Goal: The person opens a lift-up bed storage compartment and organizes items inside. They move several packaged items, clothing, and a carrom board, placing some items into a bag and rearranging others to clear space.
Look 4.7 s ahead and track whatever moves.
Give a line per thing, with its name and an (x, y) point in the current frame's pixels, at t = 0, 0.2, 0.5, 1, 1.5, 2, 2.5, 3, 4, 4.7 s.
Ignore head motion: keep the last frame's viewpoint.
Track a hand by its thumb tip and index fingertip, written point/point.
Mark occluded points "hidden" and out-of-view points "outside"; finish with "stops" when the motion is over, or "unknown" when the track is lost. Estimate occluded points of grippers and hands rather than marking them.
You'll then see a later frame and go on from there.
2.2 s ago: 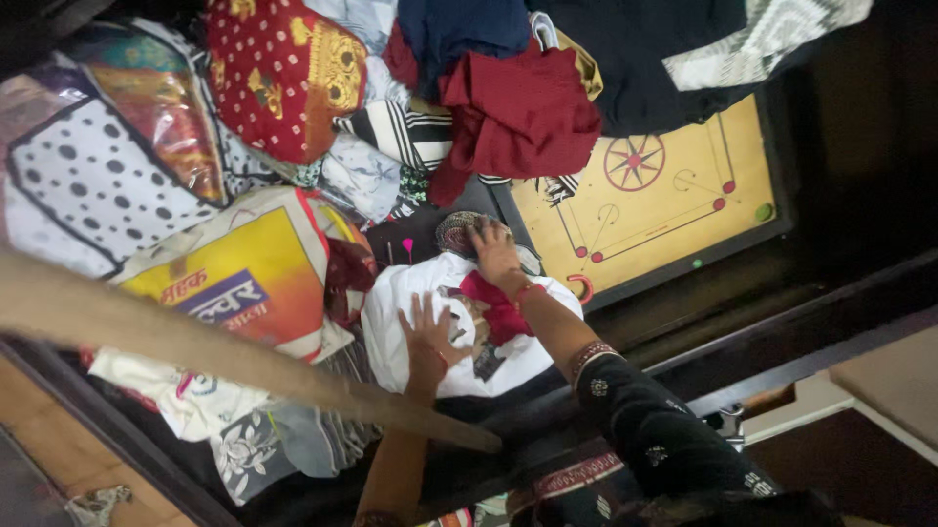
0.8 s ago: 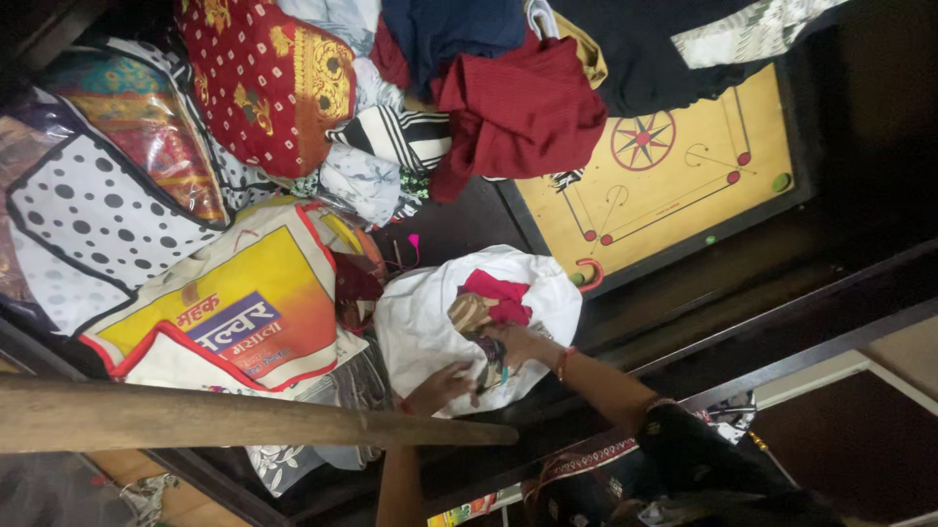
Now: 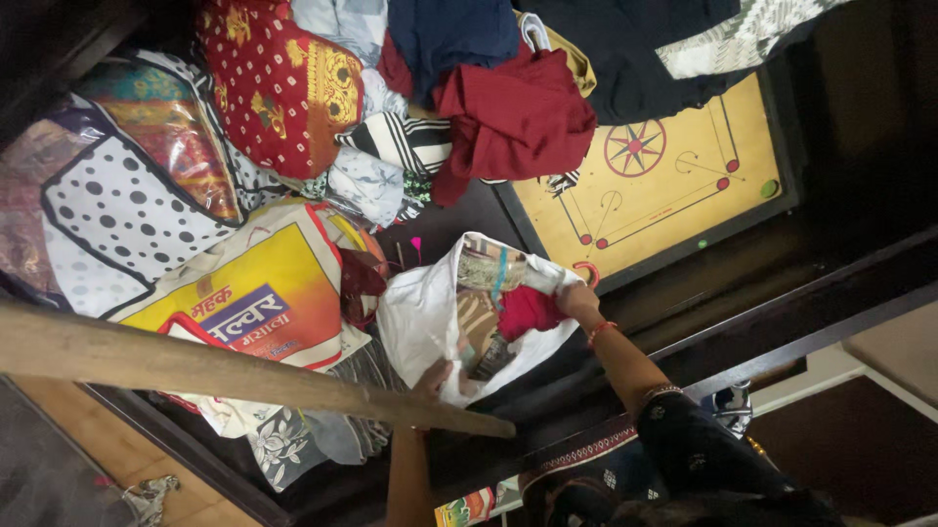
white plastic bag of clothes: (475, 318) (474, 319) (472, 323) (472, 318) (466, 305) (471, 309) (490, 329) (712, 316) outside outside
left hand: (450, 371)/(462, 358) (420, 368)/(432, 357) (379, 375)/(395, 352) (358, 397)/(371, 367) (373, 350)/(433, 350) (396, 389)/(429, 391) outside outside outside outside
right hand: (550, 291)/(562, 284) (543, 274)/(560, 256) (532, 271)/(533, 238) (560, 267)/(560, 263) (516, 369)/(495, 340) (492, 402)/(472, 387) (537, 440)/(526, 405) outside outside outside

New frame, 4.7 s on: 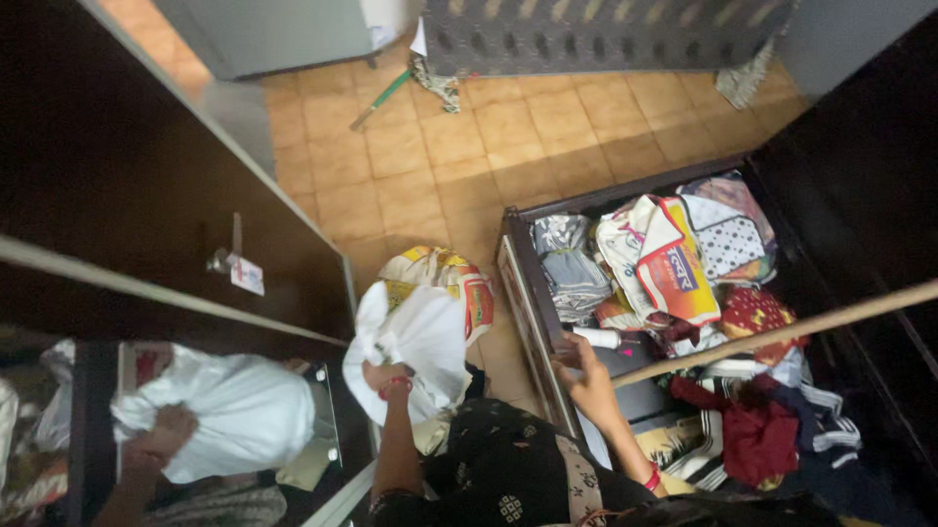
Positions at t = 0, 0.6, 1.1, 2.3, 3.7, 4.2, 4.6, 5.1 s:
left hand: (399, 353)/(382, 349) (443, 379)/(440, 383) (471, 377)/(464, 379) (568, 438)/(561, 437) (530, 397)/(520, 396) (483, 305)/(483, 305) (519, 278)/(515, 279) (482, 286)/(476, 287)
right hand: (556, 367)/(564, 334) (526, 364)/(529, 340) (572, 400)/(579, 380) (789, 499)/(801, 480) (709, 446)/(713, 434) (617, 332)/(624, 317) (659, 342)/(668, 334) (654, 305)/(663, 295)

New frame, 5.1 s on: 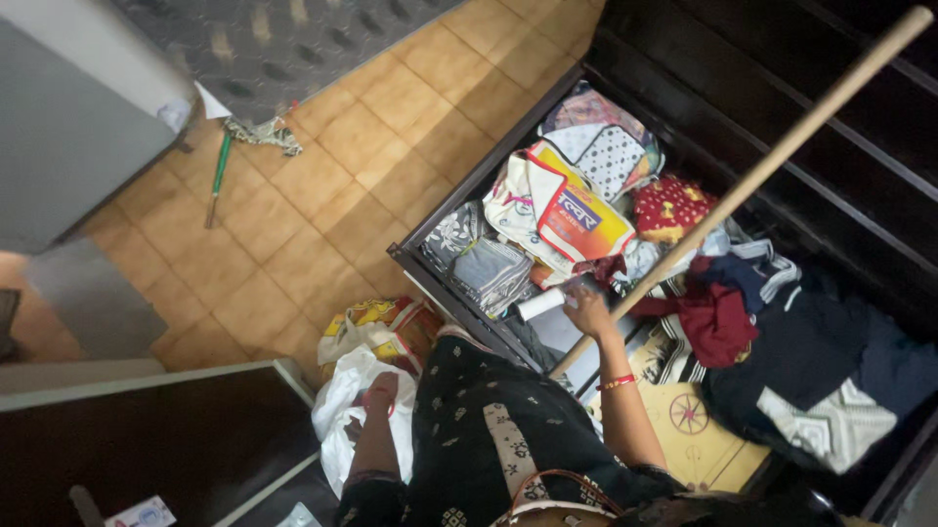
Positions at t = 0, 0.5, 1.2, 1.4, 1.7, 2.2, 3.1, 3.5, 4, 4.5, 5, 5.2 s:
tied bundle of folded grey cloths: (476, 259) (476, 259) (476, 259) (476, 259) (476, 259) (476, 259) (476, 259) (476, 259) (476, 259) (476, 259) (487, 250) (497, 241)
left hand: (401, 364)/(398, 364) (372, 384)/(372, 386) (277, 257)/(278, 254) (219, 189)/(217, 183) (225, 142)/(224, 133) (348, 94)/(350, 92) (559, 127)/(563, 131) (561, 162)/(565, 168) (533, 169)/(533, 173) (532, 163)/(533, 167) (534, 134)/(535, 140) (539, 121)/(541, 128)
right hand: (561, 305)/(565, 287) (532, 283)/(533, 272) (439, 221)/(438, 218) (411, 236)/(413, 238) (399, 225)/(400, 227) (405, 225)/(404, 229) (437, 214)/(434, 213) (467, 220)/(469, 218) (495, 271)/(495, 266) (492, 266)/(494, 261) (497, 233)/(498, 229) (494, 221)/(495, 215)

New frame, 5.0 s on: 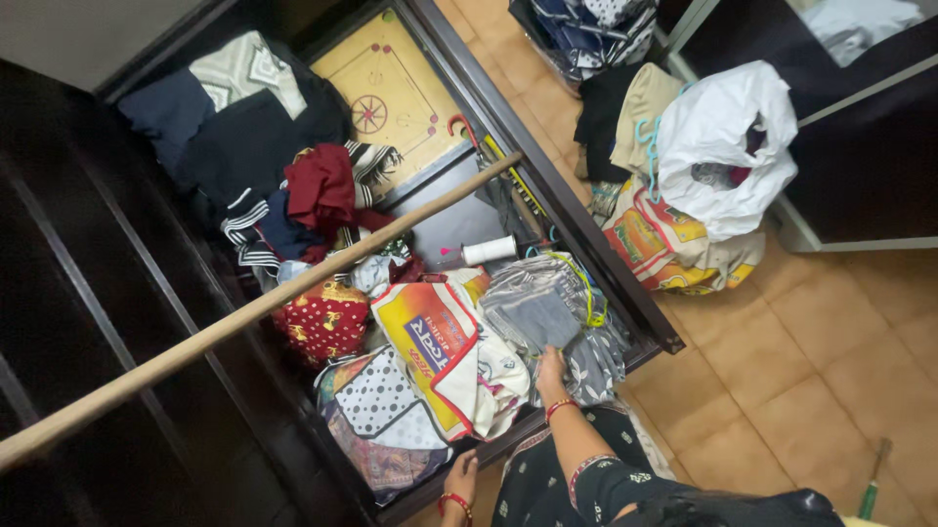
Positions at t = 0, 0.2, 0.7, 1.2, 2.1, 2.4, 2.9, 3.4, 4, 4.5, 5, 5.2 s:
tied bundle of folded grey cloths: (553, 322) (541, 329) (572, 374) (761, 419) (792, 322) stops
left hand: (478, 451)/(475, 442) (467, 467)/(464, 456) (461, 420)/(452, 397) (651, 404)/(673, 392) (606, 423)/(591, 420) (550, 472)/(531, 467) (476, 468)/(469, 463) (460, 481)/(456, 480) (448, 458)/(453, 455) (401, 405)/(404, 406) (416, 364)/(411, 362) (425, 374)/(418, 377)
right hand: (549, 335)/(545, 340) (553, 350)/(550, 356) (591, 422)/(605, 435) (827, 471)/(831, 492) outside (888, 388)/(890, 373) (679, 375)/(681, 358) (564, 372)/(561, 357) (512, 304)/(510, 312) (492, 342)/(507, 319) (413, 387)/(401, 369) (459, 346)/(454, 340)

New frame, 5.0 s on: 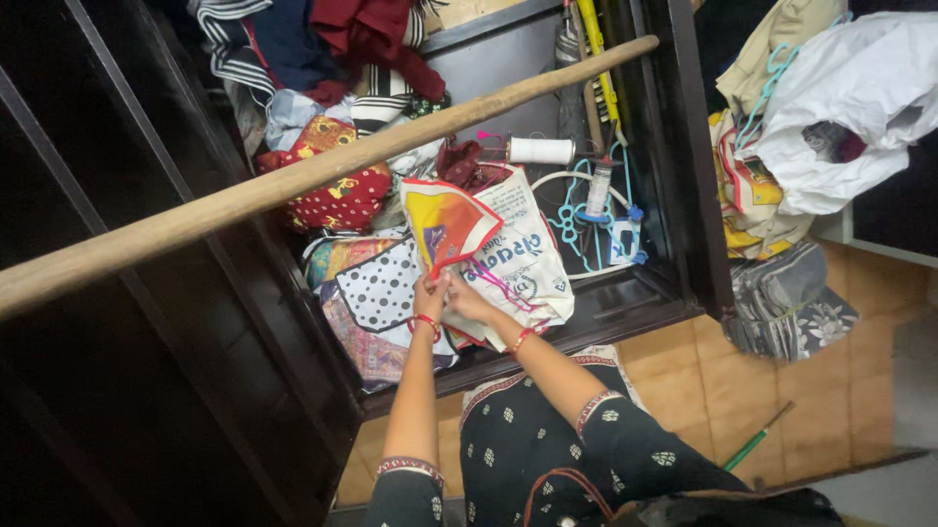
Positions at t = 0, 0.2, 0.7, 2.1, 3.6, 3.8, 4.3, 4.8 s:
left hand: (452, 275)/(441, 268) (455, 286)/(442, 285) (436, 291)/(429, 295) (484, 321)/(487, 310) (456, 283)/(427, 283) (427, 269)/(408, 261) (415, 273)/(404, 257) (437, 273)/(424, 276)
right hand: (443, 300)/(432, 276) (504, 265)/(499, 257) (511, 284)/(529, 270) (504, 280)/(508, 265) (539, 228)/(544, 222) (540, 233)/(550, 235) (541, 275)/(545, 278) (560, 267)/(559, 278)

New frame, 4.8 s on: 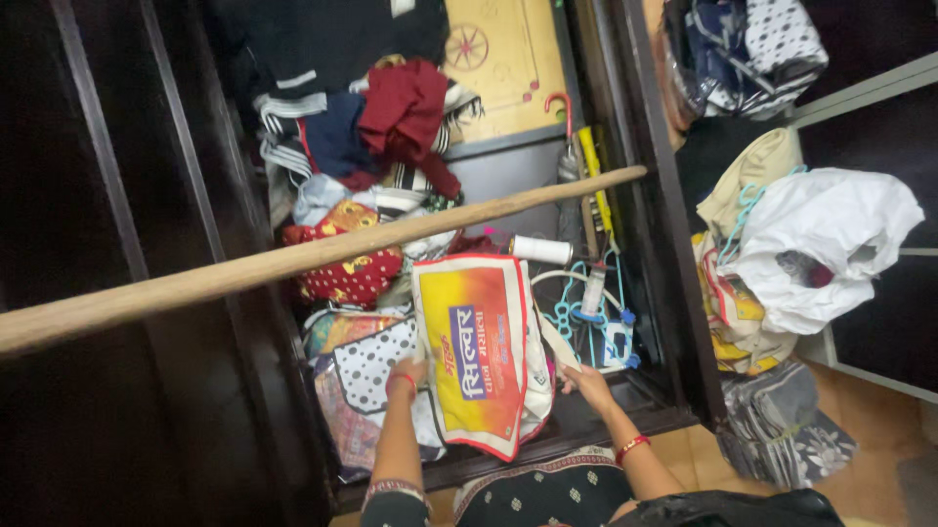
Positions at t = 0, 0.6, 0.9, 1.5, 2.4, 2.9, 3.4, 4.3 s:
yellow and red printed shopping bag: (481, 351) (522, 407) (560, 433) (584, 412) (544, 328) (605, 403) outside outside
left hand: (434, 355)/(421, 357) (446, 454)/(457, 458) outside (543, 479)/(539, 481) (485, 315)/(477, 327) (515, 414)/(516, 406) outside outside
right hand: (555, 359)/(554, 370) (619, 432)/(614, 460) (636, 495)/(632, 508) (638, 466)/(632, 466) (605, 377)/(603, 385) (668, 456)/(661, 474) outside outside

